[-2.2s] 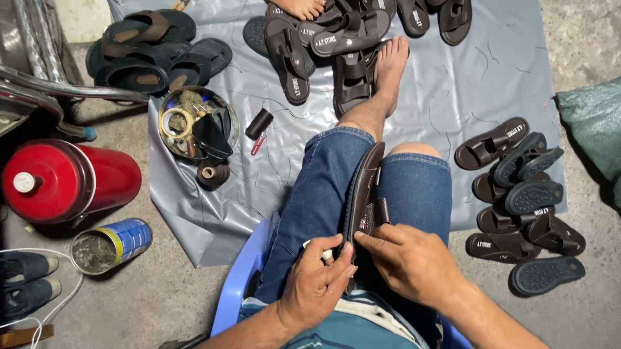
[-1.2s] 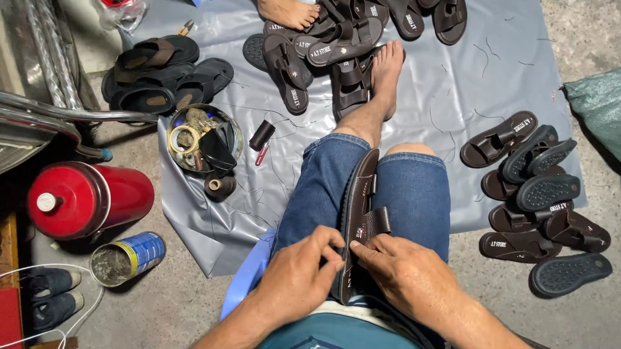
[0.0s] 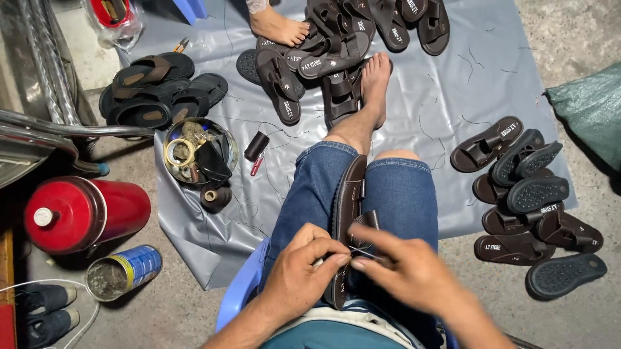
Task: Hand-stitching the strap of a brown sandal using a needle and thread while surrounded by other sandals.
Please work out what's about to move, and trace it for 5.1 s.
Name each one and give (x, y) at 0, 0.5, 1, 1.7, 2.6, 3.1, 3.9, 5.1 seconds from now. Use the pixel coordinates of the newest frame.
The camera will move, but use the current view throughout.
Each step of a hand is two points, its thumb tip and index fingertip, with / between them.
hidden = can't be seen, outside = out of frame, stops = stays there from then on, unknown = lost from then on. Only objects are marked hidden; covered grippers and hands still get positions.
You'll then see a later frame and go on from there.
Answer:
white-handled stitching awl: (318, 262) (305, 265) hidden hidden (309, 271) (310, 261) hidden hidden
needle with dark thread: (362, 252) (366, 257) (371, 261) (359, 247) (344, 247) hidden hidden (372, 253)
left hand: (344, 257)/(349, 254) (331, 278)/(335, 271) (308, 261)/(316, 243) (322, 260)/(334, 239) (338, 276)/(331, 248) (335, 274)/(333, 248) (315, 267)/(321, 254) (347, 252)/(353, 244)
right hand: (358, 268)/(350, 232) (370, 261)/(369, 261) (369, 272)/(366, 235) (351, 246)/(348, 244) (375, 265)/(347, 242) (377, 258)/(342, 239) (357, 264)/(343, 242) (404, 270)/(371, 239)

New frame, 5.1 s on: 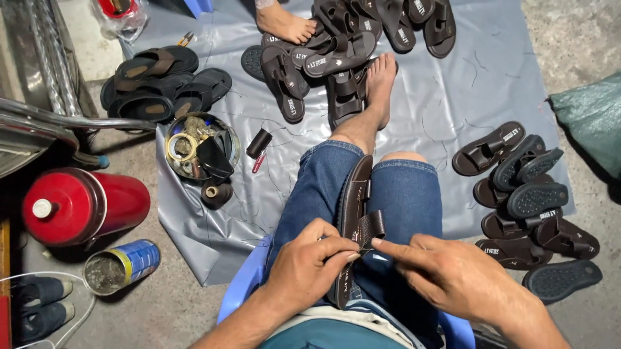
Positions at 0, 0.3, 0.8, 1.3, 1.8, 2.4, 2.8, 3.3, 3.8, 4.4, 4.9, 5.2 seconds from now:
white-handled stitching awl: hidden (319, 258) (305, 258) (319, 257) (305, 259) (309, 260) (311, 260) (314, 261) (324, 263) hidden hidden hidden
needle with dark thread: (376, 256) (356, 249) (359, 253) (362, 257) (357, 242) (363, 243) hidden hidden hidden hidden hidden hidden
left hand: (353, 255)/(358, 246) (343, 252)/(345, 246) (335, 274)/(337, 268) (320, 259)/(328, 242) (337, 280)/(328, 229) (277, 226)/(296, 227) (341, 272)/(338, 236) (341, 268)/(341, 248) (347, 273)/(344, 249) (338, 264)/(349, 254) (312, 255)/(347, 228) (358, 265)/(361, 233)
right hand: (408, 273)/(375, 241) (364, 254)/(358, 252) (567, 204)/(545, 196) (378, 266)/(365, 249) (356, 243)/(350, 236) (363, 267)/(354, 228) (379, 255)/(348, 235) (377, 255)/(348, 235) (360, 254)/(355, 240) (378, 265)/(352, 241) (398, 267)/(359, 237) (407, 257)/(375, 229)

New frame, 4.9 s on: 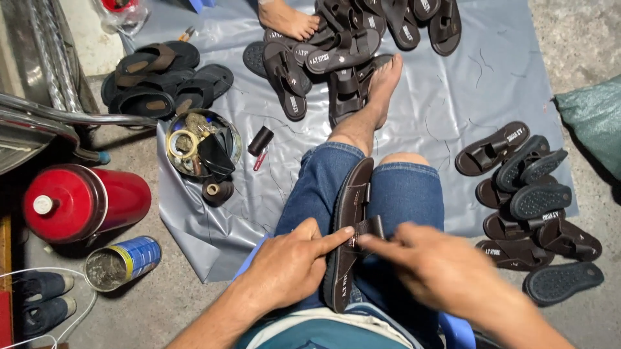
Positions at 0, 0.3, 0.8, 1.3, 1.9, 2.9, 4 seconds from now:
brown slide sandal: (351, 231) (355, 231) (357, 231) (358, 234) (351, 235) (353, 232) (357, 217)
white-handled stitching awl: hidden hidden (321, 261) (314, 259) hidden (289, 234) (329, 258)
left hand: (314, 257)/(351, 229) (361, 268)/(365, 235) (336, 261)/(340, 254) (338, 279)/(343, 276) (303, 286)/(311, 299) (341, 264)/(337, 232) (348, 265)/(348, 242)
right hand: (402, 270)/(363, 238) (411, 260)/(379, 231) (359, 254)/(373, 271) (601, 178)/(590, 165) (361, 242)/(357, 234) (385, 255)/(353, 234) (363, 254)/(356, 233)

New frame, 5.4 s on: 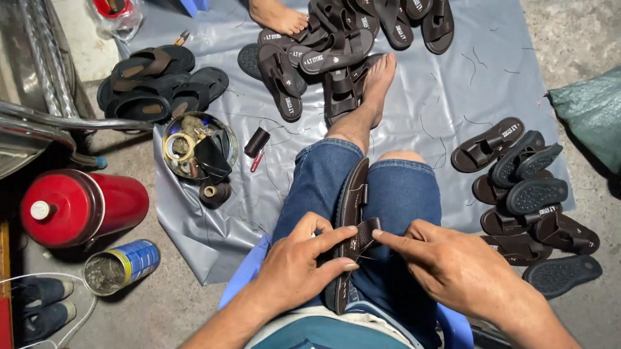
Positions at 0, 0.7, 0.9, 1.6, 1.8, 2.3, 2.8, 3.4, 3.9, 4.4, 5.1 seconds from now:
white-handled stitching awl: hidden (313, 251) (309, 254) (291, 248) (286, 246) (252, 230) (221, 216) (274, 240) (322, 262) hidden hidden
needle with dark thread: (367, 257) (355, 241) (351, 254) (359, 251) (361, 251) (367, 247) hidden hidden hidden hidden hidden
left hand: (351, 266)/(354, 228) (337, 246)/(339, 242) (339, 267)/(339, 259) (315, 260)/(325, 243) (310, 268)/(319, 266) (327, 253)/(339, 230) (268, 220)/(273, 202) (344, 266)/(339, 245) (348, 267)/(346, 245) (310, 264)/(316, 257) (328, 256)/(356, 232)
right hand: (412, 262)/(374, 231) (357, 251)/(352, 241) (353, 257)/(363, 257) (400, 260)/(383, 228) (361, 257)/(360, 251) (355, 247)/(357, 245) (386, 253)/(355, 235) (380, 252)/(350, 233) (374, 252)/(354, 233) (373, 261)/(355, 239) (376, 268)/(352, 242)

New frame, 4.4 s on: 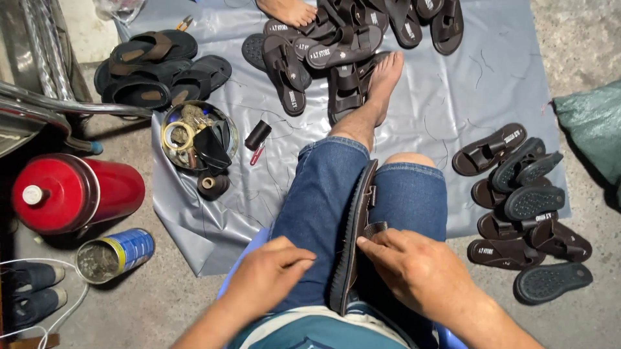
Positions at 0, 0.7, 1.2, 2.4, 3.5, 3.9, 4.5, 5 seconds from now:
white-handled stitching awl: hidden hidden hidden (315, 258) (279, 230) (267, 221) (316, 258) (328, 262)
needle with dark thread: hidden hidden (386, 251) hidden (408, 231) hidden hidden hidden
left hand: (311, 265)/(316, 259) (330, 259)/(360, 236) (361, 260)/(367, 251) (336, 274)/(343, 264) (308, 249)/(322, 234) (315, 247)/(315, 222) (346, 267)/(343, 244) (351, 269)/(352, 247)
right hand: (375, 266)/(357, 243) (377, 273)/(354, 245) (413, 271)/(383, 233) (562, 230)/(573, 220) (427, 229)/(421, 221) (486, 247)/(469, 214) (386, 255)/(354, 233) (379, 263)/(358, 234)

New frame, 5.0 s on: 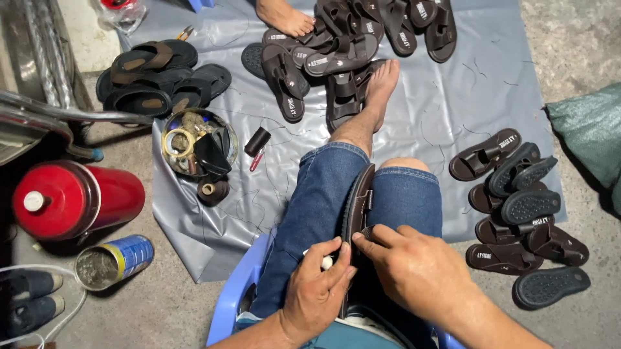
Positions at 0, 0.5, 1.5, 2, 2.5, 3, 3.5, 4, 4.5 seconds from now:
white-handled stitching awl: (326, 262) (310, 260) (317, 253) (321, 249) (315, 253) (305, 256) (307, 268) (316, 262) (324, 257)
needle with dark thread: hidden hidden hidden (361, 237) (354, 242) (365, 244) (379, 247) (370, 227) hidden
left hand: (349, 269)/(350, 247) (334, 267)/(336, 246) (351, 261)/(354, 226) (350, 241)/(355, 230) (336, 266)/(345, 260) (320, 256)/(329, 225) (335, 281)/(341, 234) (244, 199)/(255, 198) (346, 258)/(339, 235)
right hand: (377, 263)/(356, 234) (363, 256)/(355, 238) (421, 256)/(385, 221) (364, 246)/(362, 244) (362, 260)/(363, 255) (456, 225)/(459, 196) (369, 244)/(363, 240) (398, 247)/(376, 219) (382, 250)/(351, 227)

